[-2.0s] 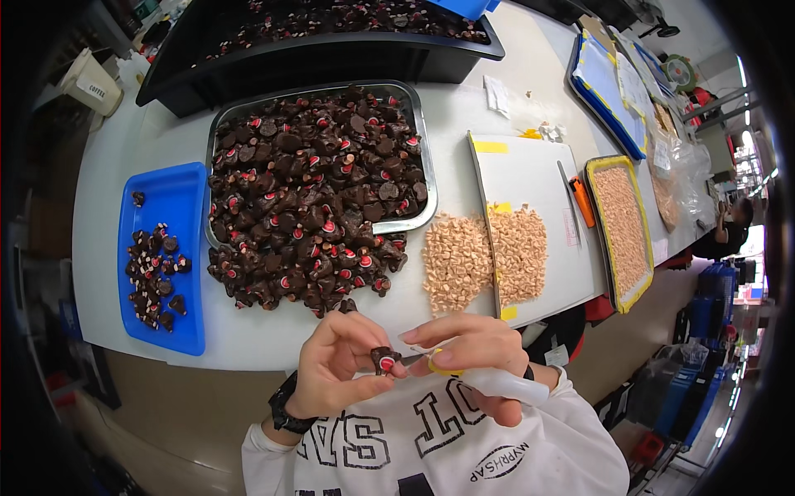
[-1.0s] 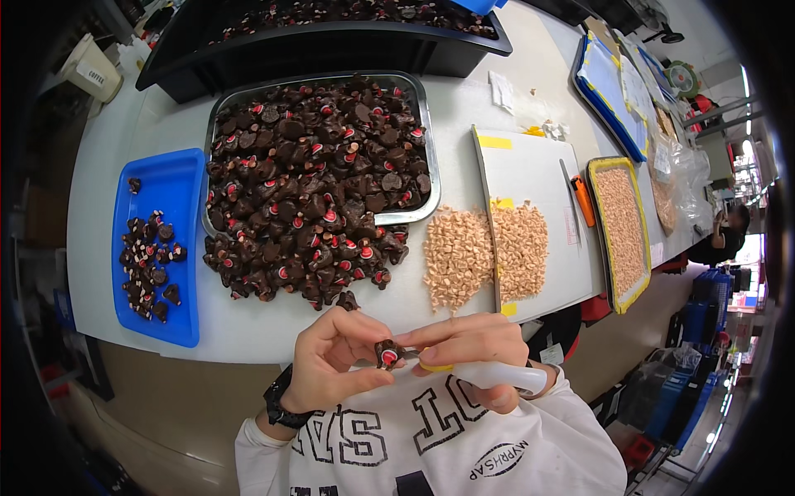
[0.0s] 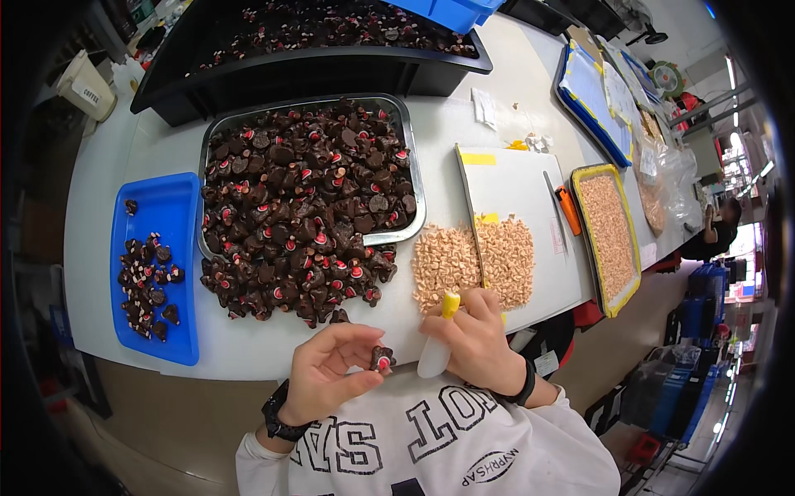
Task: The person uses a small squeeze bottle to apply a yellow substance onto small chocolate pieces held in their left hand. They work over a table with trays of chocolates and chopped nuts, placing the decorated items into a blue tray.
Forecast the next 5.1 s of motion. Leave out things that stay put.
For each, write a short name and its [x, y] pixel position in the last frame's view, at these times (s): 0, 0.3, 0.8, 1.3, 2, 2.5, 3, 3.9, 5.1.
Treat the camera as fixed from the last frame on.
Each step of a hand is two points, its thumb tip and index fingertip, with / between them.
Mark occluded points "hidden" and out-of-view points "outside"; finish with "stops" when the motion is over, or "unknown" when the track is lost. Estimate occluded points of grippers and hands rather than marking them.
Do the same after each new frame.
small squeeze bottle with yellow top: [439, 341] [447, 349] [451, 373] [453, 366] [467, 377] [456, 376] [558, 372] [557, 282] [462, 370]
chocolate-brown figurine with red spot: [383, 361] [397, 373] [414, 404] [415, 387] [393, 358] [395, 358] [401, 356] [406, 362] [418, 372]
left hand: [379, 381]/[375, 332] [393, 395]/[392, 327] [403, 419]/[417, 348] [413, 405]/[418, 351] [397, 369]/[387, 353] [395, 368]/[393, 362] [405, 373]/[401, 365] [412, 375]/[408, 351] [422, 391]/[425, 345]
right hand: [438, 341]/[426, 323] [441, 348]/[434, 335] [418, 371]/[420, 360] [414, 362]/[430, 360] [411, 377]/[424, 382] [405, 374]/[427, 367] [491, 372]/[543, 358] [541, 274]/[551, 268] [427, 366]/[435, 364]

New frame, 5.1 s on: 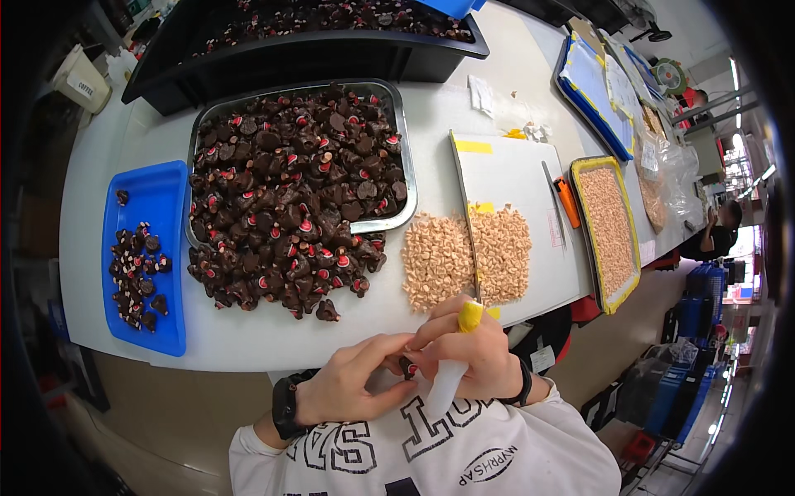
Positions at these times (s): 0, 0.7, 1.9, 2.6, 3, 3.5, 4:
small squeeze bottle with yellow top: [452, 366] [433, 375] [442, 370] [480, 373] [482, 373] [471, 379] [481, 382]
chocolate-brown figurine with red spot: [407, 367] [403, 376] [389, 353] [388, 358] [163, 264] stops
chocolate-brown figurine with red spot: [327, 311] [327, 311] [327, 311] [327, 311] [327, 311] [325, 319] [367, 336]
left hand: [411, 386]/[415, 339] [401, 395]/[410, 347] [396, 377]/[385, 338] [396, 372]/[399, 340] [162, 312]/[130, 287] [330, 330]/[334, 310] [369, 353]/[367, 339]
right hand: [416, 361]/[424, 359] [422, 367]/[414, 358] [414, 352]/[422, 354] [425, 383]/[449, 363] [441, 412]/[441, 340] [422, 407]/[424, 354] [484, 434]/[426, 355]

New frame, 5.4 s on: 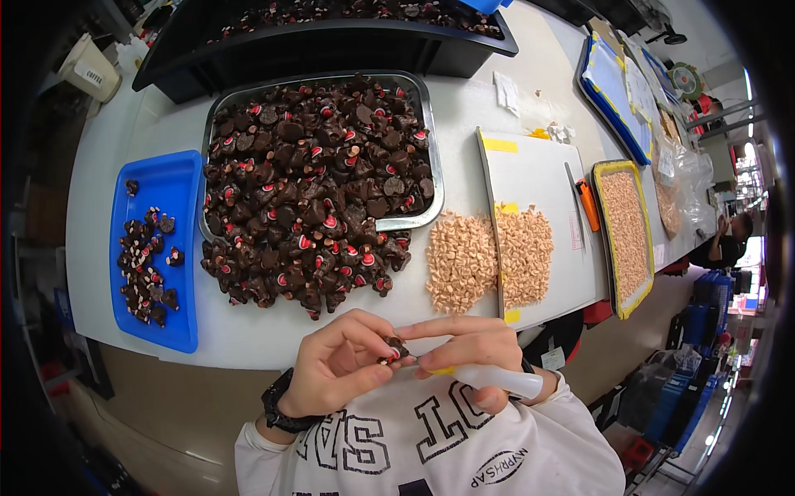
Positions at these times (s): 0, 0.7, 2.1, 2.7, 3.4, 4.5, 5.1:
small squeeze bottle with yellow top: [489, 377] [477, 342] [468, 374] [491, 384] [567, 311] [464, 367] [434, 343]
chocolate-brown figurine with red spot: [394, 350] [397, 354] [410, 359] [407, 361] [408, 352] [415, 372] [361, 353]
left hand: [385, 374]/[388, 354] [393, 377]/[389, 326] [406, 384]/[401, 333] [403, 379]/[407, 340] [404, 371]/[409, 335] [408, 396]/[419, 338] [368, 376]/[347, 323]
right hand: [496, 399]/[429, 359] [472, 338]/[467, 328] [434, 369]/[436, 366] [460, 367]/[477, 366] [545, 297]/[566, 292] [423, 368]/[432, 359] [413, 345]/[422, 341]

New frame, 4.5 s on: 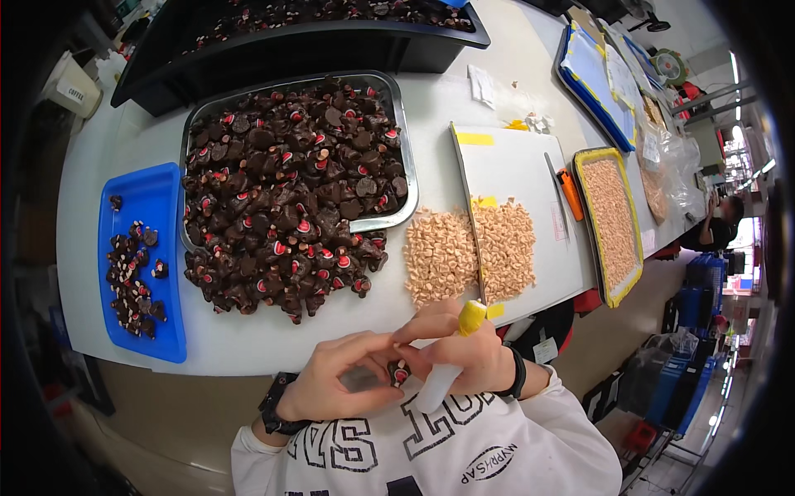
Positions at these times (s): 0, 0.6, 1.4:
small squeeze bottle with yellow top: [447, 365] [417, 341] [340, 349]
chocolate-brown figurine with red spot: [399, 372] [342, 355] [310, 370]
left hand: [394, 395]/[401, 338] [352, 377]/[328, 326] [320, 392]/[275, 338]
right hand: [406, 367]/[414, 358] [396, 344]/[404, 340] [338, 360]/[326, 347]

